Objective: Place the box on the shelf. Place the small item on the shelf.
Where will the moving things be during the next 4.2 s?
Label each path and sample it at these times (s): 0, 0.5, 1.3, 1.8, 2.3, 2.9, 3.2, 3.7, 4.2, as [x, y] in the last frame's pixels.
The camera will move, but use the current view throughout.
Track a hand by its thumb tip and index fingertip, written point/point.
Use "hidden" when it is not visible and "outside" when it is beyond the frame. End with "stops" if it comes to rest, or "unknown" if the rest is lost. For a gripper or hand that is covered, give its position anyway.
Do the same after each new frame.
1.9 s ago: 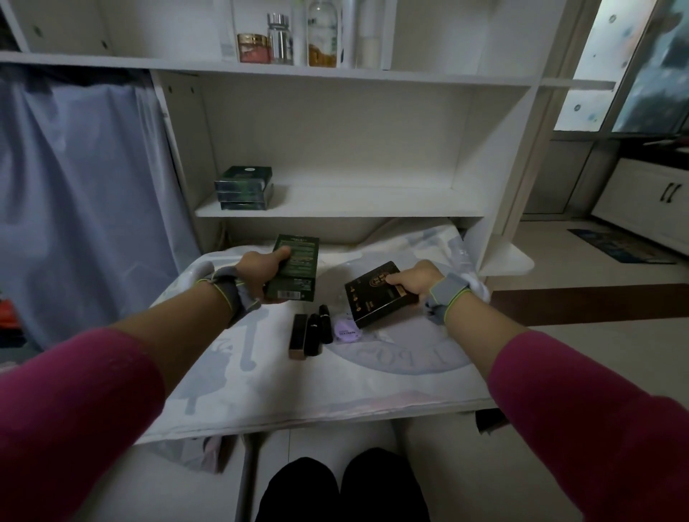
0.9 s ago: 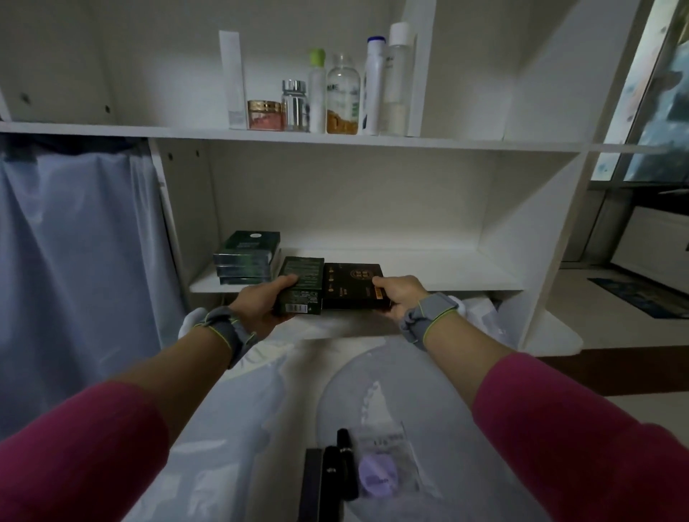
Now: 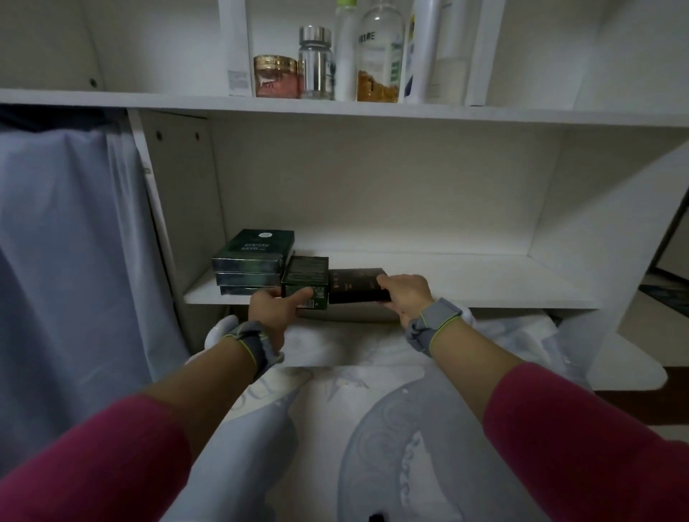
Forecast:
left hand: [309, 291]/[302, 294] [287, 305]/[295, 272] [293, 272]/[309, 266] [295, 285]/[302, 279] [295, 347]/[294, 353] outside outside outside outside
right hand: [376, 278]/[377, 288] [356, 300]/[380, 276] [368, 291]/[382, 273] [375, 287]/[396, 272] [388, 343]/[404, 336] outside outside outside outside

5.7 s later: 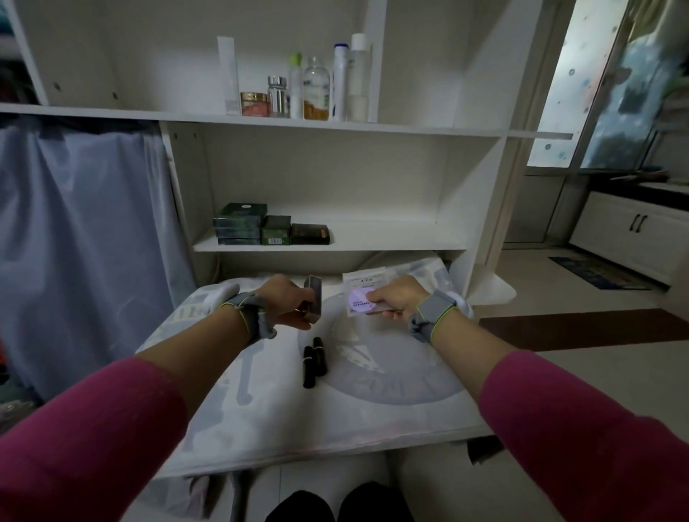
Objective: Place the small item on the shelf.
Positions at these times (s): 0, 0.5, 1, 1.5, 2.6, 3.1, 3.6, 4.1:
slim rectangular lipstick box: [313, 297] [326, 259] [339, 231] [341, 235] [336, 240] stops
purple puff in clear packet: [364, 296] [365, 258] [363, 234] stops
left hand: [312, 296]/[309, 306] [324, 256]/[323, 263] [341, 228]/[336, 232] [347, 226]/[334, 221] [341, 227]/[336, 227] [340, 225]/[334, 229] [333, 243]/[321, 245] [321, 294]/[308, 300]
right hand: [370, 298]/[379, 300] [370, 259]/[377, 260] [364, 234]/[371, 234] [368, 234]/[374, 235] [365, 236]/[378, 239] [363, 232]/[374, 236] [348, 252]/[364, 250] [327, 309]/[347, 313]

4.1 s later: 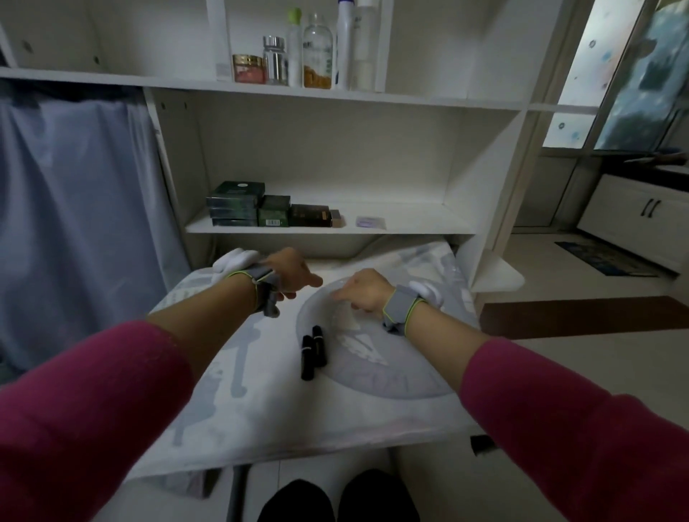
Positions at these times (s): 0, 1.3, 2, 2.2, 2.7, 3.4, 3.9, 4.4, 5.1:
black lipstick tube: [307, 357] [301, 352] [298, 322] [309, 299] [329, 261] [345, 220] [347, 210] hidden hidden
black lipstick tube: [319, 346] [323, 345] [337, 323] [337, 301] [349, 260] [360, 223] [358, 215] [358, 213] [356, 219]
left hand: [321, 279]/[307, 286] [310, 366]/[294, 365] [301, 331]/[300, 332] [307, 311]/[312, 307] [329, 269]/[333, 270] [346, 226]/[348, 225] [355, 212]/[346, 216] [351, 210]/[342, 206] [345, 223]/[342, 212]
right hand: [327, 295]/[348, 300] [318, 350]/[332, 352] [329, 330]/[341, 332] [332, 311]/[340, 309] [348, 267]/[351, 267] [357, 227]/[363, 226] [354, 215]/[362, 219] [350, 213]/[358, 214] [356, 214]/[363, 215]

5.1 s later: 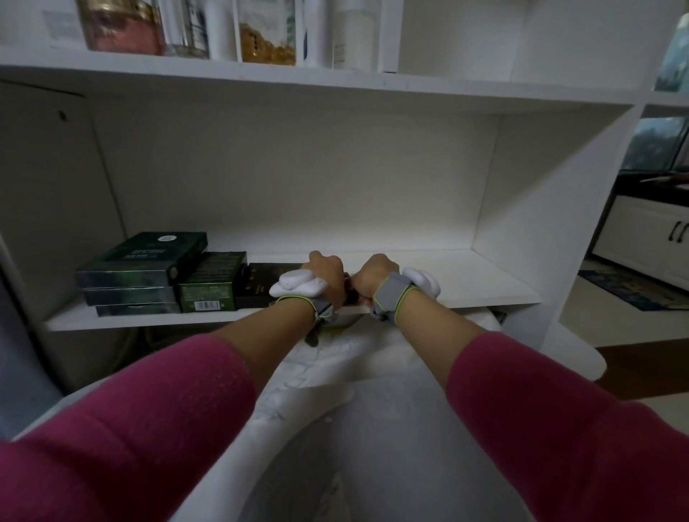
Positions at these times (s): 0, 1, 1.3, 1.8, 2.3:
purple puff in clear packet: [372, 293] [372, 293] [358, 290] stops
left hand: [332, 297]/[328, 277] [341, 301]/[331, 280] [349, 301]/[348, 281] [349, 298]/[347, 280] [343, 296]/[335, 266]
right hand: [351, 280]/[363, 283] [363, 277]/[370, 286] [362, 288]/[359, 284] [358, 289]/[352, 287] [365, 283]/[366, 276]

